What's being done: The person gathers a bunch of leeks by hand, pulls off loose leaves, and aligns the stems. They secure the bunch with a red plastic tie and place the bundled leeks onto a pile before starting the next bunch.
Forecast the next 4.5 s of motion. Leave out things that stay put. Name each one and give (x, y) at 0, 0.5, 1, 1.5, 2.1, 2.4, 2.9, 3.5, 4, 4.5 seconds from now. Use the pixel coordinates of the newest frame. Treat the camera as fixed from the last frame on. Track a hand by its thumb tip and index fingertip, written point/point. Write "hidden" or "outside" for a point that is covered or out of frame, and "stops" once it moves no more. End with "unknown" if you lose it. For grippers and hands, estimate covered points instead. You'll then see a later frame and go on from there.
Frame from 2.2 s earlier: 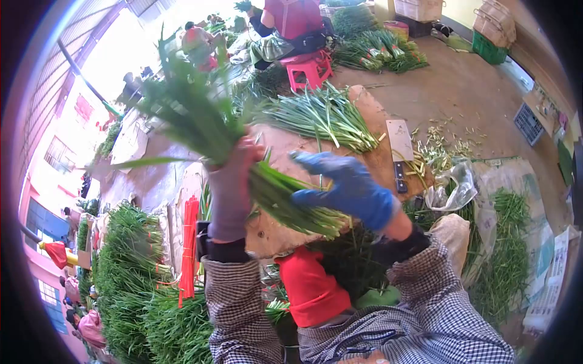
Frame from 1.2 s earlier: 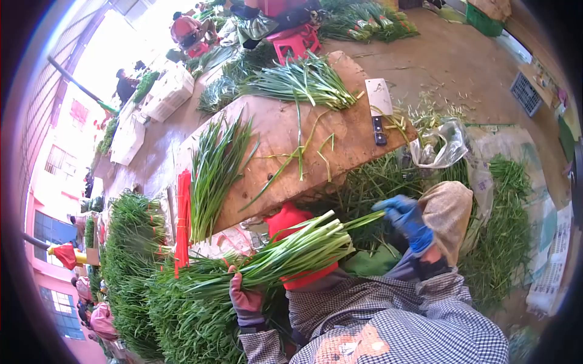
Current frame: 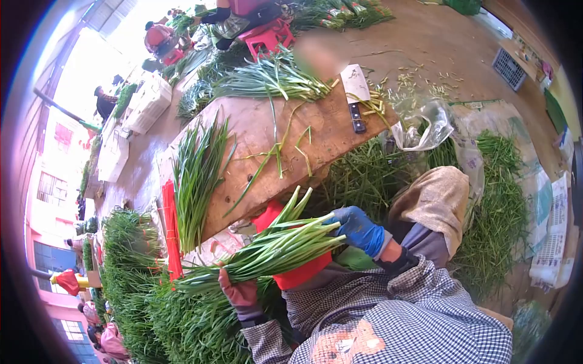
bunch of green leeks: (253, 261) (256, 267) (259, 270) (261, 274) (261, 275) (261, 275) (263, 274) (262, 278) stops
left hand: (222, 273)/(220, 260) (229, 279)/(225, 268) (227, 280)/(224, 271) (229, 281)/(225, 272) (230, 283)/(227, 274) (233, 285)/(231, 275) (237, 283)/(234, 273) (234, 286)/(231, 276) stops
right hand: (326, 231)/(316, 226) (388, 187)/(385, 187) (328, 252)/(326, 248) (326, 251)/(331, 249) (321, 252)/(327, 257) (332, 242)/(332, 244) (339, 239)/(336, 229) (393, 183)/(391, 178) (339, 219)/(343, 224) (351, 229)/(351, 233)

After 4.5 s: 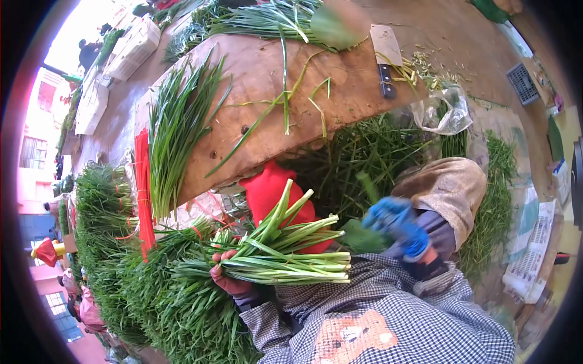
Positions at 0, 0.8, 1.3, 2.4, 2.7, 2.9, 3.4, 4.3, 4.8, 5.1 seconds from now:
bunch of green leeks: (251, 258) (251, 258) (251, 258) (248, 248) (250, 248) (246, 251) (249, 253) (250, 253) (249, 251) (253, 246)
left hand: (219, 269)/(215, 258) (217, 270)/(213, 257) (220, 269)/(217, 256) (218, 277)/(213, 267) (219, 277)/(215, 267) (221, 280)/(215, 269) (218, 281)/(213, 270) (221, 281)/(214, 269) (223, 276)/(218, 265) (224, 272)/(222, 261)
right hand: (371, 210)/(368, 214) (409, 176)/(413, 180) (346, 252)/(342, 247) (366, 234)/(374, 234) (364, 213)/(369, 210) (320, 223)/(329, 216) (353, 184)/(348, 193) (363, 202)/(364, 199) (344, 187)/(343, 190) (343, 185)/(340, 181)

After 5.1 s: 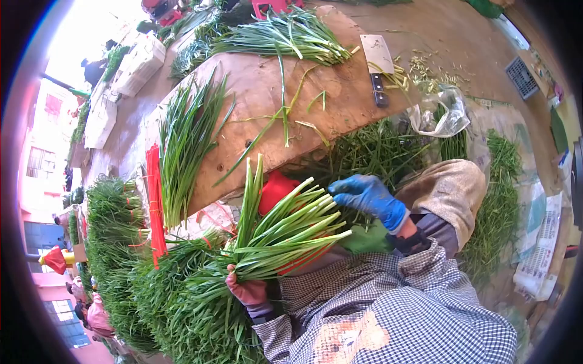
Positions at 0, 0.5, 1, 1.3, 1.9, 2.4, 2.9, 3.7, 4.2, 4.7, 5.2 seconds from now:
bunch of green leeks: (259, 252) (258, 253) (259, 253) (260, 252) (257, 256) (255, 261) (254, 260) (251, 264) (250, 265) (249, 267) (237, 279)
left hand: (232, 277)/(229, 266) (234, 277)/(232, 266) (234, 277)/(232, 267) (233, 277)/(231, 267) (233, 283)/(229, 272) (239, 292)/(230, 280) (239, 289)/(230, 277) (237, 289)/(229, 278) (235, 290)/(226, 279) (231, 290)/(221, 278) (216, 302)/(208, 291)
right hand: (339, 191)/(337, 187) (313, 207)/(308, 199) (393, 159)/(393, 158) (377, 198)/(375, 192) (319, 262)/(314, 253) (292, 267)/(297, 271) (299, 234)/(293, 224) (291, 232)/(288, 226) (325, 189)/(328, 188) (306, 238)/(295, 231) (301, 234)/(306, 226)

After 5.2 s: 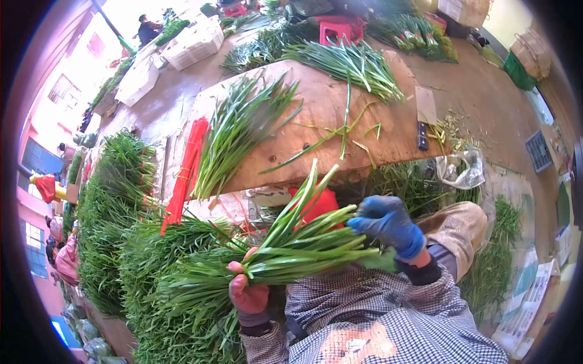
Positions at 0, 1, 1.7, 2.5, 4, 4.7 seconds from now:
bunch of green leeks: (271, 259) (247, 191) (449, 151) (359, 167) (354, 167) (350, 169)
left hand: (240, 278)/(236, 264) (287, 223)/(281, 185) (301, 245)/(297, 195) (377, 239)/(381, 231) (352, 222)/(376, 218) (360, 230)/(373, 225)
right hand: (352, 226)/(357, 221) (303, 239)/(299, 181) (445, 156)/(433, 126) (384, 206)/(382, 185) (385, 237)/(393, 238) (368, 214)/(371, 211)

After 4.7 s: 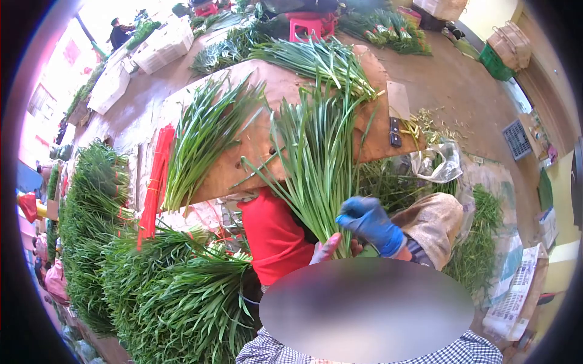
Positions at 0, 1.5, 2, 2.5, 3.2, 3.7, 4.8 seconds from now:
bunch of green leeks: (319, 173) (324, 175) (327, 174) (328, 173) (328, 170) (340, 168) (323, 164)
left hand: (332, 235)/(346, 229) (344, 232)/(348, 228) (342, 233)/(352, 226) (338, 234)/(356, 227) (344, 236)/(355, 228) (359, 247)/(354, 231) (343, 227)/(349, 222)
right hand: (340, 219)/(342, 216) (388, 239)/(388, 244) (360, 247)/(361, 246) (362, 246)/(365, 247) (359, 267)/(363, 265) (350, 229)/(354, 209) (368, 209)/(369, 203)

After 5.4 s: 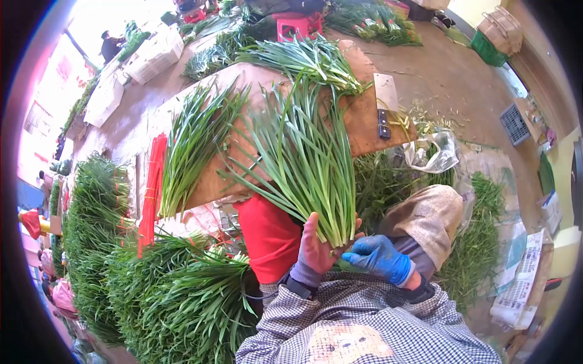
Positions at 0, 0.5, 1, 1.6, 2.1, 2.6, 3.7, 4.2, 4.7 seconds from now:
left hand: (312, 215)/(345, 208) (318, 219)/(342, 212) (309, 226)/(332, 216) (321, 223)/(340, 215) (334, 226)/(339, 218) (338, 224)/(343, 221) (333, 221)/(342, 217) (343, 229)/(344, 223) (336, 224)/(347, 221)
right hand: (346, 259)/(352, 259) (345, 236)/(354, 243) (329, 237)/(341, 231) (346, 220)/(346, 220) (345, 221)/(346, 224) (341, 234)/(351, 231) (388, 226)/(395, 231) (327, 205)/(330, 200) (392, 180)/(396, 182)

